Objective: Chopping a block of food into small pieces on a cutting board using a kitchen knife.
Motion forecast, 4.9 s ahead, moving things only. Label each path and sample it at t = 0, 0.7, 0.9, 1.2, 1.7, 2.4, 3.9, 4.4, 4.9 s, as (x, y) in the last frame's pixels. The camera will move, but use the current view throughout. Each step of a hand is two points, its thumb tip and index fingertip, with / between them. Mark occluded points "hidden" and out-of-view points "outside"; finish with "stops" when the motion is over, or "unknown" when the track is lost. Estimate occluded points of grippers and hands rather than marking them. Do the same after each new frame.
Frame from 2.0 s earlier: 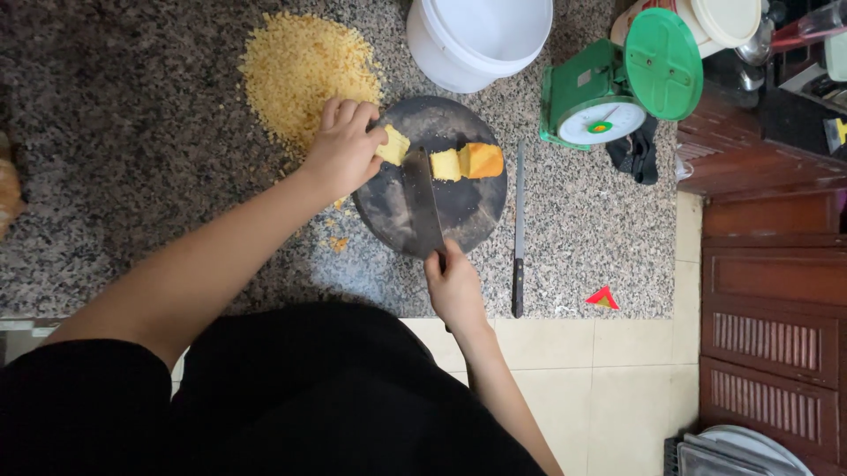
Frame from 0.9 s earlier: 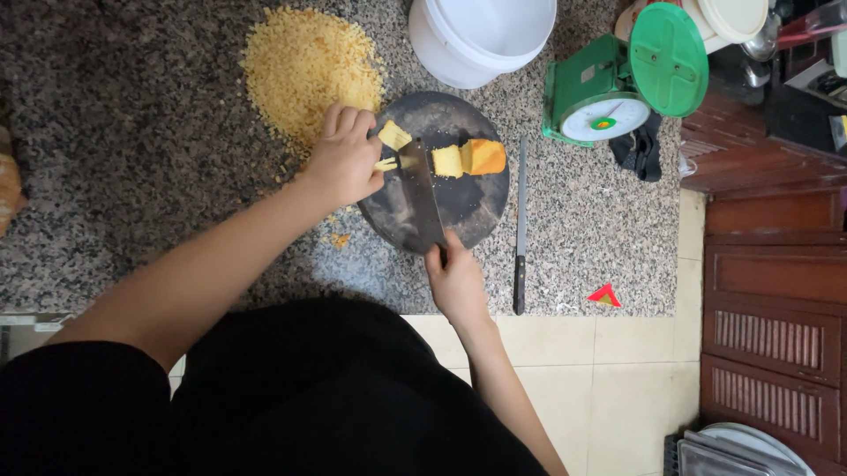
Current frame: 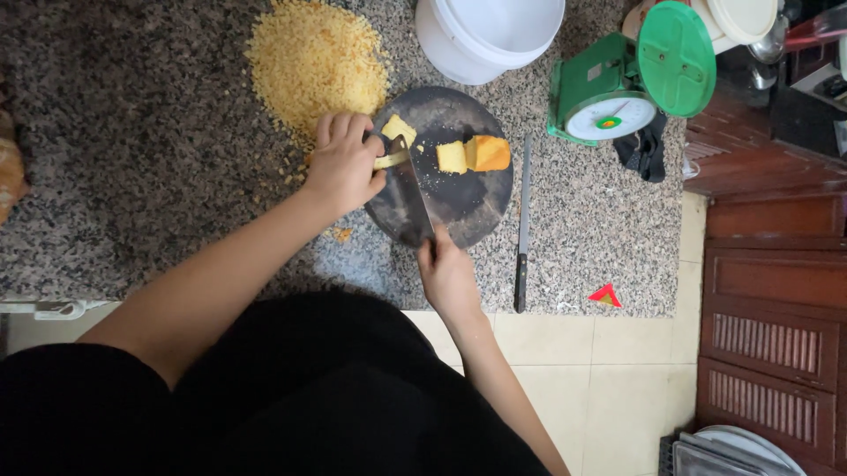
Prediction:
cleaver knife: (414, 194) (405, 196) (405, 195) (402, 195) (424, 193) (389, 205) (429, 202) (418, 195) (408, 192)
left hand: (382, 176)/(375, 156) (377, 175)/(372, 157) (377, 173)/(371, 158) (374, 175)/(370, 156) (373, 173)/(367, 156) (344, 128)/(347, 109) (376, 161)/(375, 149) stops
right hand: (426, 243)/(432, 217) (419, 241)/(423, 226) (417, 239)/(421, 224) (418, 242)/(419, 225) (433, 242)/(435, 224) (407, 256)/(407, 244) (435, 245)/(436, 237) (428, 240)/(431, 225) (419, 237)/(424, 222)

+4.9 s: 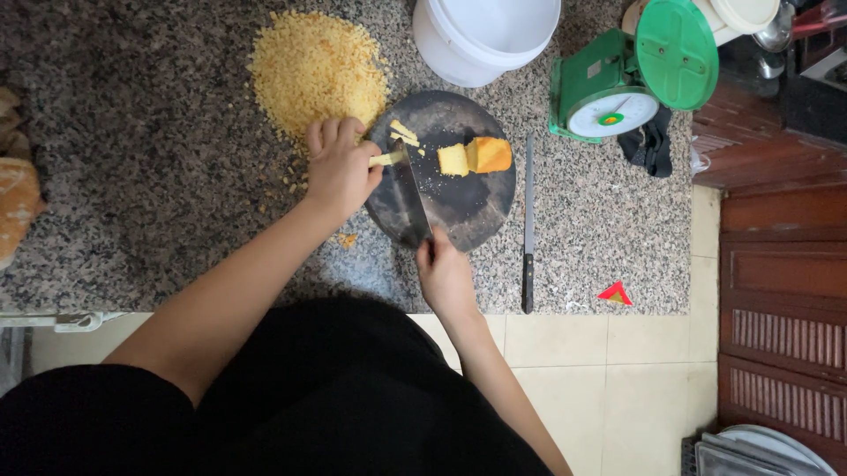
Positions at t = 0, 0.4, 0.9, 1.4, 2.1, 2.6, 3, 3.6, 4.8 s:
cleaver knife: (413, 198) (413, 194) (409, 194) (402, 194) (429, 198) (400, 203) (446, 209) (437, 207) (429, 197)
sliced yellow food piece: (404, 134) (404, 134) (404, 134) (404, 134) (404, 134) (404, 134) (410, 141) (404, 169) (403, 169)
left hand: (378, 171)/(375, 160) (377, 172)/(373, 155) (375, 172)/(368, 157) (373, 174)/(368, 155) (364, 164)/(354, 149) (358, 131)/(359, 119) (403, 151)/(403, 126) (395, 178)/(388, 162) (395, 181)/(389, 167)
right hand: (425, 243)/(430, 227) (423, 239)/(428, 220) (421, 240)/(424, 231) (418, 240)/(421, 223) (437, 241)/(441, 223) (418, 251)/(423, 232) (451, 254)/(452, 248) (444, 249)/(446, 239) (438, 243)/(442, 227)

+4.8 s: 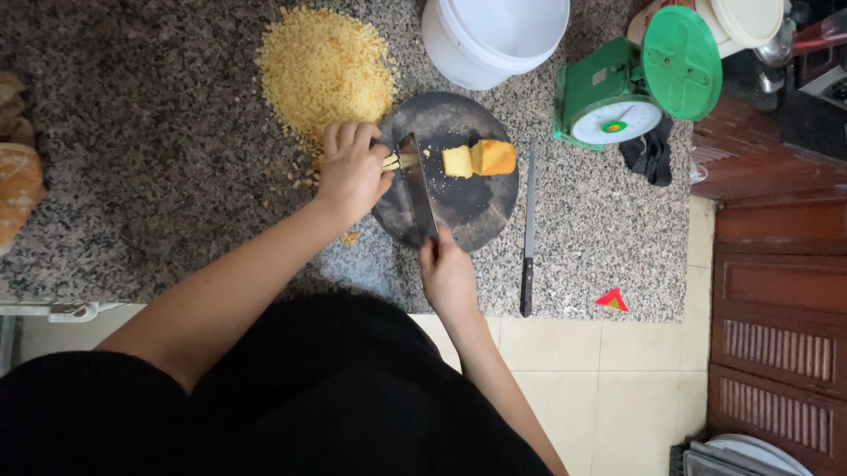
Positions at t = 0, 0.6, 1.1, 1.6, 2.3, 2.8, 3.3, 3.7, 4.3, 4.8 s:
cleaver knife: (420, 193) (412, 189) (407, 190) (426, 197) (506, 210) (537, 209) (523, 203) (519, 199) (459, 194) (447, 193)
peeled yellow food block: (457, 161) (457, 161) (457, 161) (457, 161) (491, 158) (506, 154) (490, 175) (487, 176) (436, 163) (427, 164)
left hand: (386, 176)/(380, 162) (383, 175)/(379, 160) (382, 172)/(376, 157) (377, 163)/(370, 149) (469, 162)/(475, 136) (483, 167)/(499, 136) (471, 165)/(466, 158) (465, 195)/(472, 159) (426, 184)/(418, 143) (421, 186)/(418, 153)
right hand: (428, 240)/(432, 225) (423, 233)/(427, 215) (421, 238)/(427, 216) (433, 245)/(440, 231) (500, 258)/(501, 251) (521, 256)/(521, 250) (510, 253)/(510, 244) (505, 247)/(506, 237) (463, 241)/(466, 221) (454, 239)/(462, 223)

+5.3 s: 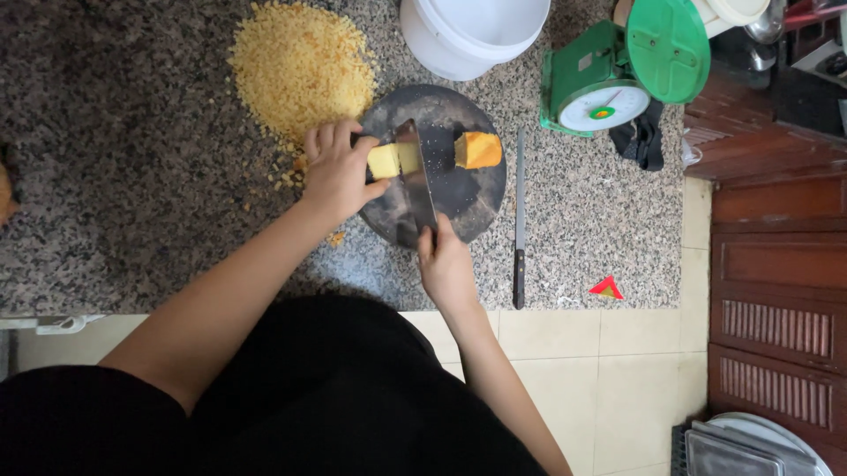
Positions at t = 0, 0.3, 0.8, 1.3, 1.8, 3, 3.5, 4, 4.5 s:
cleaver knife: (417, 181) (411, 186) (406, 186) (407, 184) (407, 179) (397, 187) (427, 183) (427, 210) (424, 212)
left hand: (385, 185)/(374, 145) (382, 183)/(374, 147) (381, 183)/(371, 147) (382, 185)/(372, 148) (381, 186)/(367, 147) (377, 186)/(368, 154) (374, 180)/(370, 140) (375, 168)/(387, 147) (377, 168)/(387, 153)
right hand: (426, 228)/(428, 218) (423, 230)/(424, 220) (417, 232)/(427, 217) (420, 230)/(422, 216) (422, 227)/(423, 218) (413, 232)/(416, 212) (437, 232)/(437, 218) (443, 258)/(444, 253) (441, 257)/(440, 246)

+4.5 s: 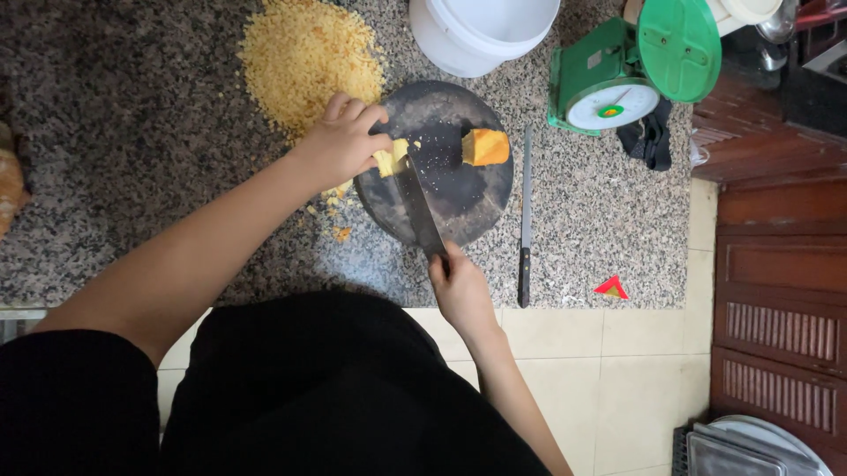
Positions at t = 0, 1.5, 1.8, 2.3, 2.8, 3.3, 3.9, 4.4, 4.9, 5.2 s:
cleaver knife: (420, 212) (402, 200) (392, 196) (393, 194) (387, 192) (386, 190) (385, 195) (378, 191) (408, 190) (397, 202)
left hand: (374, 166)/(385, 151) (361, 177)/(349, 157) (364, 179)/(355, 162) (358, 180)/(347, 158) (356, 178)/(348, 158) (357, 177)/(348, 158) (356, 177)/(350, 161) (355, 175)/(347, 163) (350, 184)/(343, 166) (350, 183)/(343, 167)
right hand: (435, 258)/(434, 247) (418, 245)/(419, 230) (409, 240)/(412, 228) (408, 241)/(410, 228) (406, 239)/(412, 221) (405, 239)/(407, 220) (404, 242)/(406, 226) (398, 238)/(403, 221) (421, 238)/(424, 220) (416, 254)/(417, 235)

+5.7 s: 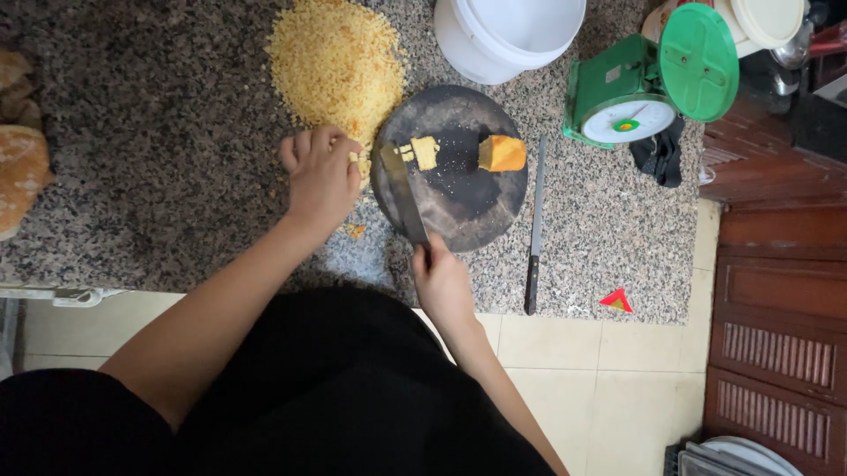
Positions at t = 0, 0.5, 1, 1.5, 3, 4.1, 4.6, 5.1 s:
cleaver knife: (404, 200) (414, 194) (429, 198) (427, 202) (468, 192) (463, 189) (437, 185) (441, 186)
peeled yellow food block: (425, 152) (425, 152) (425, 152) (421, 163) (450, 138) stops
bunch of yellow food strips: hidden hidden hidden hidden hidden (424, 145) (407, 144) (412, 149)
left hand: (353, 170)/(355, 153) (352, 170)/(354, 152) (338, 154)/(342, 139) (333, 157)/(337, 142) (415, 141)/(424, 120) (413, 151)/(412, 136) (403, 153)/(397, 142) (404, 159)/(401, 145)
right hand: (420, 248)/(419, 238) (428, 246)/(432, 229) (439, 246)/(441, 234) (436, 249)/(441, 232) (469, 241)/(472, 229) (465, 239)/(466, 229) (444, 230)/(446, 207) (446, 233)/(447, 218)

